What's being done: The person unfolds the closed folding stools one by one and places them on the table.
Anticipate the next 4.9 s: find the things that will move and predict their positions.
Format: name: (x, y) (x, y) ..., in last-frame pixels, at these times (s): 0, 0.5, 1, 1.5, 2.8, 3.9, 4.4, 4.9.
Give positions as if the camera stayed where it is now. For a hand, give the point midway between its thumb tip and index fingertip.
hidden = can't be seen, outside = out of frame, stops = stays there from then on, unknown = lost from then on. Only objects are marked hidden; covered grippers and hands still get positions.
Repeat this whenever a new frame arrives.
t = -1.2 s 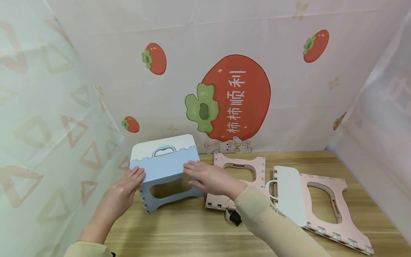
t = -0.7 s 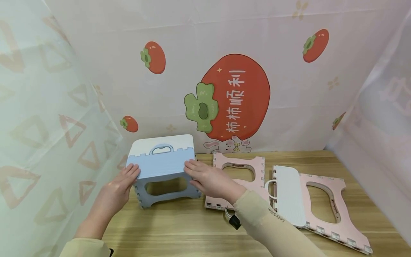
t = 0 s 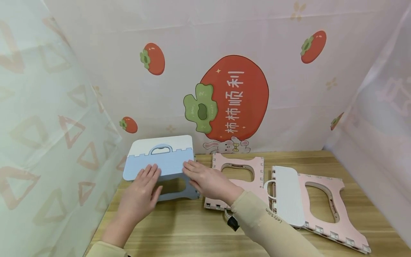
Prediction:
blue and white folding stool: (162, 167) (160, 167) (156, 165) (153, 163) stops
left hand: (155, 179) (152, 177) (146, 173) (140, 170) (136, 169) stops
right hand: (182, 177) (181, 177) (176, 176) (170, 175) (166, 175) unknown

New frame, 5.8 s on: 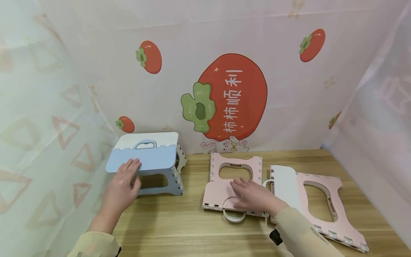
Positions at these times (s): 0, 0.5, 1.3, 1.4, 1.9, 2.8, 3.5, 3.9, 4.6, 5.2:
pink and white folding stool: (234, 184) (234, 184) (234, 184) (234, 184) (234, 184) hidden (233, 185) (233, 186) (227, 188) (226, 188)
left hand: (134, 170) (135, 170) (153, 178) (162, 182) (191, 199) (211, 213) (219, 215) (219, 214) (208, 216) (206, 216)
right hand: (230, 195) (236, 199) stops

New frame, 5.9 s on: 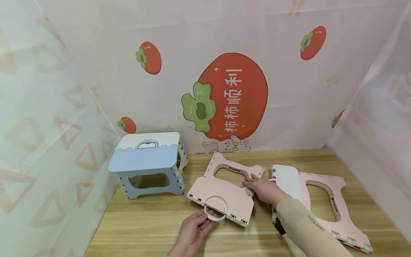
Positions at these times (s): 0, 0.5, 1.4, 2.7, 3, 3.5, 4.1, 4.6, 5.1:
pink and white folding stool: (226, 188) (223, 185) (221, 181) (220, 178) (220, 178) (219, 177) (218, 175) (217, 173) (218, 170)
left hand: (206, 213) (198, 203) (192, 189) (190, 177) (190, 177) (190, 172) (189, 167) (190, 164) (193, 159)
right hand: (247, 185) (246, 186) (242, 191) (240, 191) stops

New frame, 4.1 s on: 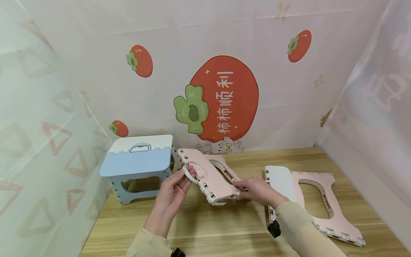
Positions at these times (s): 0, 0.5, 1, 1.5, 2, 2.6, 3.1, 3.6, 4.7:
left hand: (183, 169) (183, 165) (186, 161) (184, 158) (183, 154) (184, 152) (185, 150) (187, 148) (193, 143)
right hand: (231, 193) (230, 193) (231, 191) (228, 192) (225, 195) (223, 195) (221, 195) (220, 196) (216, 197)

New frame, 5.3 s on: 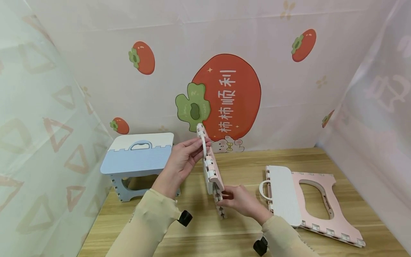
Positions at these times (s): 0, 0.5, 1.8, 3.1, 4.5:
left hand: (201, 139) (205, 139) (188, 158) (203, 187) (211, 194)

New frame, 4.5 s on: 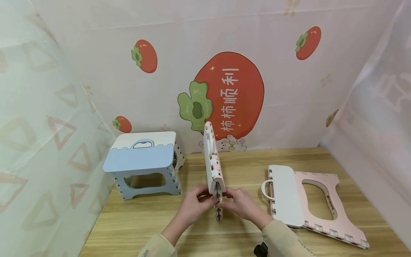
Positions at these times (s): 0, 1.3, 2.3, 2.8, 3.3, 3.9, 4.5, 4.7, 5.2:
left hand: (213, 193) (213, 195) (207, 197) (206, 197) (205, 198) stops

